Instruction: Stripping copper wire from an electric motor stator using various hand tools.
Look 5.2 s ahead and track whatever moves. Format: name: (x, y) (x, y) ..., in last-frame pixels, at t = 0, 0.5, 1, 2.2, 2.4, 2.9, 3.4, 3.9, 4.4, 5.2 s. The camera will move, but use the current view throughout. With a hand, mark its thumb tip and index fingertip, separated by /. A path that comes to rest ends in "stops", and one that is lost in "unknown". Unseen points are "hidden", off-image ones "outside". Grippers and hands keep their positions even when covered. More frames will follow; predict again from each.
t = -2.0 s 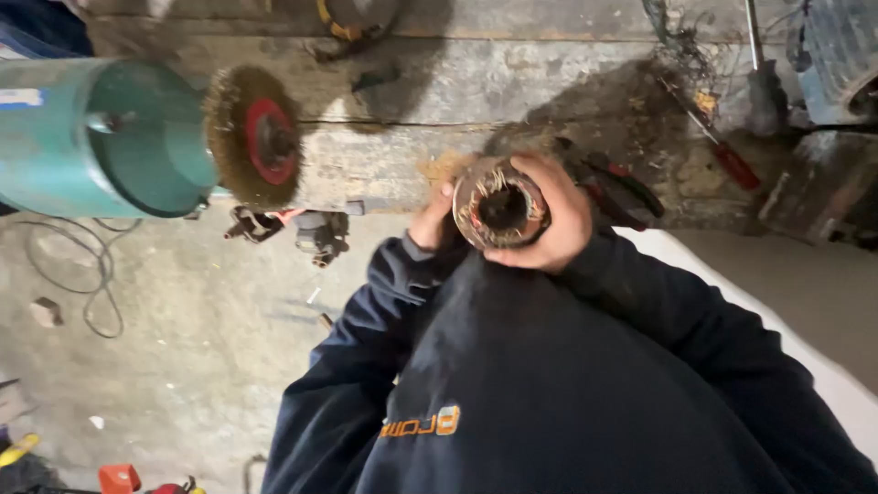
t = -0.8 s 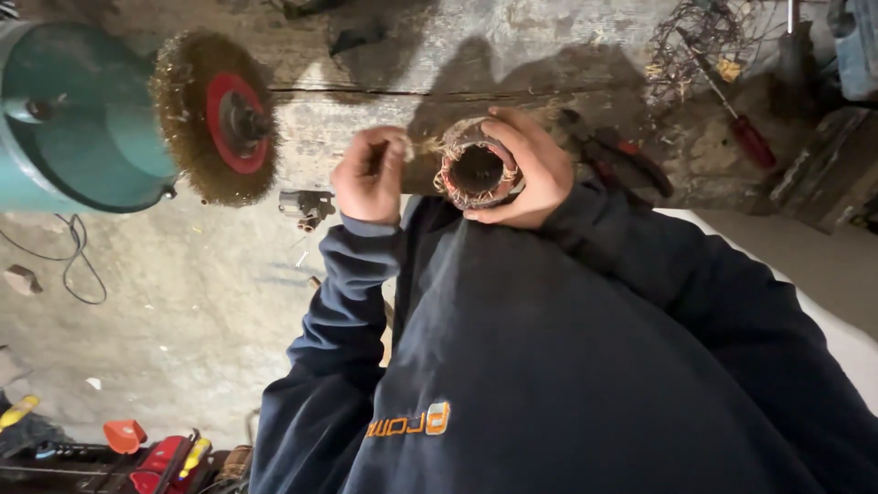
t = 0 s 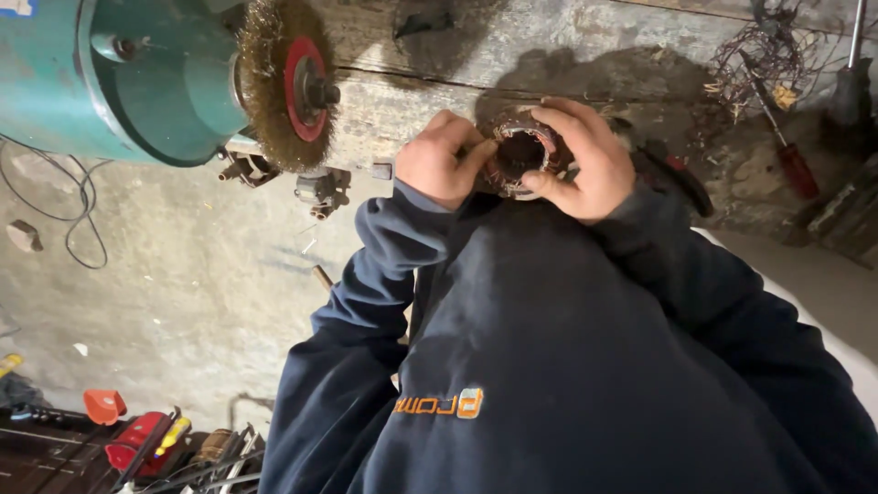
motor stator with copper windings: (521, 155) (516, 165) (526, 153) (524, 149) (530, 159) (656, 134) stops
left hand: (491, 147)/(479, 144) (456, 167)/(443, 161) (497, 143)/(479, 143) (458, 189)/(448, 184) (514, 166)/(490, 153) (499, 213)/(479, 217) (555, 436)/(573, 435) (522, 460)/(531, 455) (549, 448)/(545, 447) (566, 493)/(574, 492)
right hand: (523, 180)/(541, 109) (518, 151)/(496, 137) (571, 185)/(585, 183) (526, 204)/(542, 106) (542, 130)/(548, 103) (558, 281)/(559, 283) (496, 402)/(493, 398) (489, 390)/(485, 384) (408, 353)/(402, 346) (475, 401)/(473, 397)

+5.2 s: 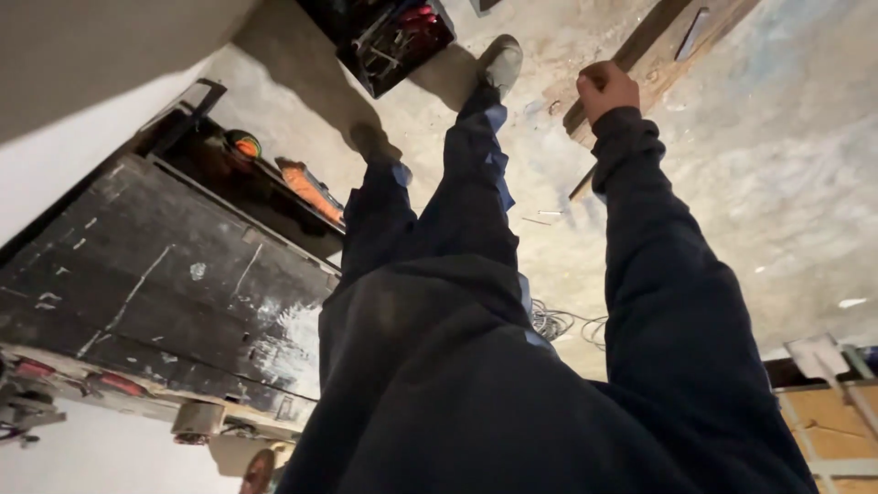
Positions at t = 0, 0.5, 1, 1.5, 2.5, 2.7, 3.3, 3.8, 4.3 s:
blue-handled flat screwdriver: hidden hidden hidden hidden hidden hidden (149, 390) (131, 416) (130, 430)
left hand: (389, 174)/(382, 133) (315, 231)/(292, 200) (463, 305)/(451, 274) (497, 264)/(497, 255) (389, 254)/(395, 244) (354, 265)/(360, 256) (210, 434)/(196, 453) (194, 409)/(175, 430) (195, 417)/(170, 427)
right hand: (580, 77)/(586, 68) (472, 122)/(480, 111) (437, 119)/(438, 106) outside (414, 198)/(408, 173) (361, 191)/(346, 164) (147, 388)/(138, 390) (109, 415)/(125, 417) (103, 430)/(122, 433)

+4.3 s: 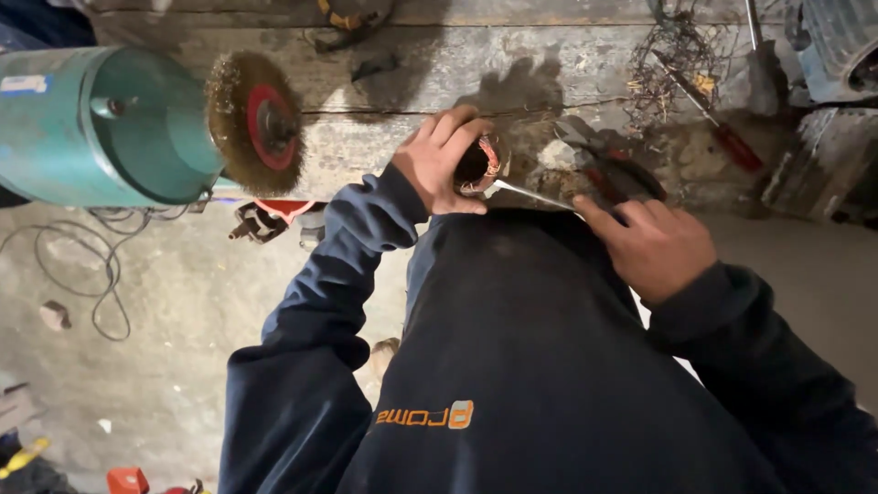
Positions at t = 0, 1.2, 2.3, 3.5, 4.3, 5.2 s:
motor stator with copper windings: (476, 163) (476, 167) (460, 176) (461, 190) (457, 191) (458, 199)
blue-handled flat screwdriver: (569, 207) (541, 198) (485, 186) (481, 165) (518, 138) (485, 184)
left hand: (478, 213)/(488, 122) (477, 212)/(482, 111) (465, 120)/(485, 111) (469, 140)/(478, 142) (468, 146)/(485, 150) (481, 150)/(495, 150)
right hand: (613, 230)/(579, 200) (543, 214)/(551, 188) (502, 195)/(527, 149) (513, 148)/(513, 130) (540, 120)/(550, 98) (528, 136)/(543, 129)

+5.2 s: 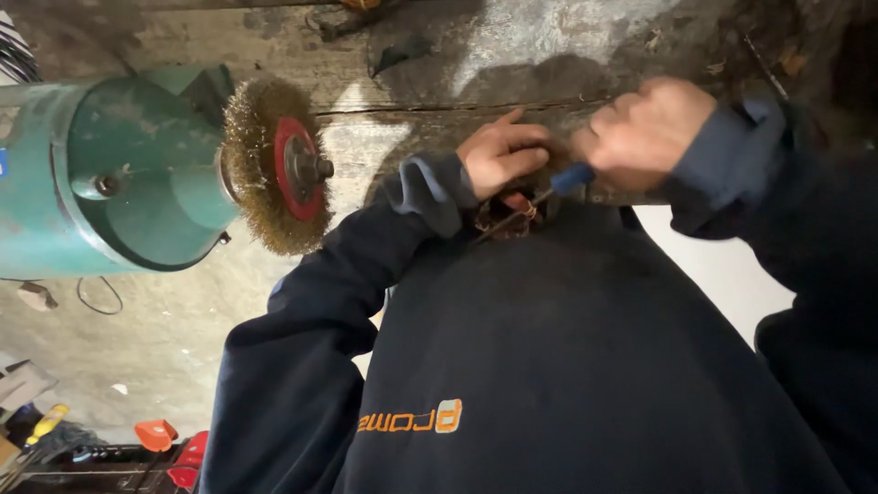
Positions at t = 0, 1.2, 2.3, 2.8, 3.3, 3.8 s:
motor stator with copper windings: (512, 207) (506, 207) (520, 189) (532, 219) (537, 213) (539, 214)
blue-handled flat screwdriver: (546, 193) (521, 147) hidden (609, 222) hidden hidden
left hand: (542, 155)/(555, 149) (511, 147)/(525, 137) (515, 127)/(526, 125) (514, 215)/(518, 198) (530, 216)/(531, 202) (519, 207)/(526, 199)
right hand: (600, 138)/(619, 130) outside/(510, 30) unknown

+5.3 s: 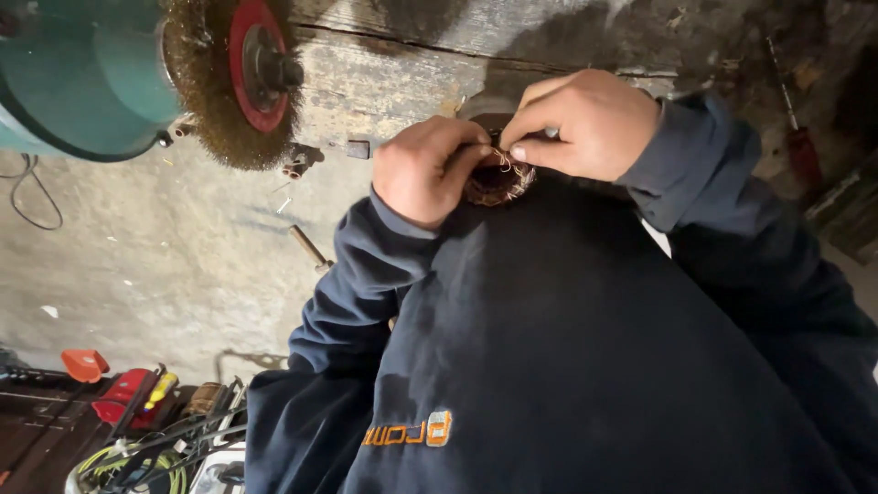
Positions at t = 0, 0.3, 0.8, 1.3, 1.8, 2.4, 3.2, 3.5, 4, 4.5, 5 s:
motor stator with copper windings: (497, 162) (496, 158) (493, 153) (494, 152) (498, 158) (493, 162) (492, 154) (499, 148) (492, 164) (486, 159) (478, 160)
blue-handled flat screwdriver: hidden hidden hidden hidden (584, 225) (710, 215) (594, 206) (667, 106) (621, 6) stops
red and black pliers: (660, 154) (660, 154) (660, 154) (660, 154) (660, 154) (660, 154) (660, 154) (663, 154) (668, 154) (672, 154) (605, 111)
left hand: (482, 145)/(480, 135) (485, 149)/(478, 128) (478, 171)/(473, 145) (488, 148)/(487, 134) (486, 169)/(495, 158) (465, 180)/(485, 162) (483, 187)/(479, 178) (513, 178)/(487, 150) (484, 177)/(480, 175) (488, 176)/(477, 186) (486, 184)/(482, 185)
right hand: (517, 155)/(509, 143) (510, 156)/(509, 137) (511, 129)/(519, 119) unknown

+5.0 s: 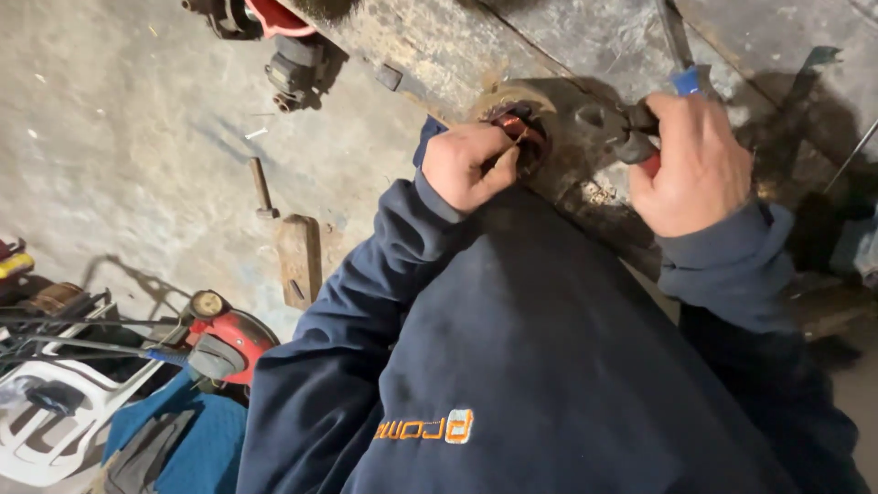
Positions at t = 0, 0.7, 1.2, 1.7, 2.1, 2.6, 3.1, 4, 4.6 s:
motor stator with copper windings: (514, 130) (508, 132) (511, 134) (512, 142) (520, 147) (518, 145) (513, 141) (510, 148) (510, 148)
red and black pliers: (634, 140) (573, 106) (568, 109) (593, 119) (578, 128) (583, 130) (668, 254) (542, 218) (453, 210)
small tuft of copper wire: hidden hidden hidden hidden hidden (524, 141) (734, 229) (495, 193) (225, 51)
left hand: (511, 155)/(506, 155) (505, 153)/(498, 155) (510, 162)/(495, 162) (508, 152)/(503, 152) (509, 134)/(517, 100) (509, 137)/(523, 114) (498, 124)/(509, 98) (459, 224)/(467, 206) (228, 43)/(231, 38)
right hand: (641, 158)/(653, 112) (621, 79)/(583, 55) (602, 69)/(599, 60) (612, 135)/(626, 97) (606, 123)/(587, 79) (595, 126)/(605, 106) (611, 279)/(600, 268) (527, 234)/(534, 188) (441, 230)/(440, 199)

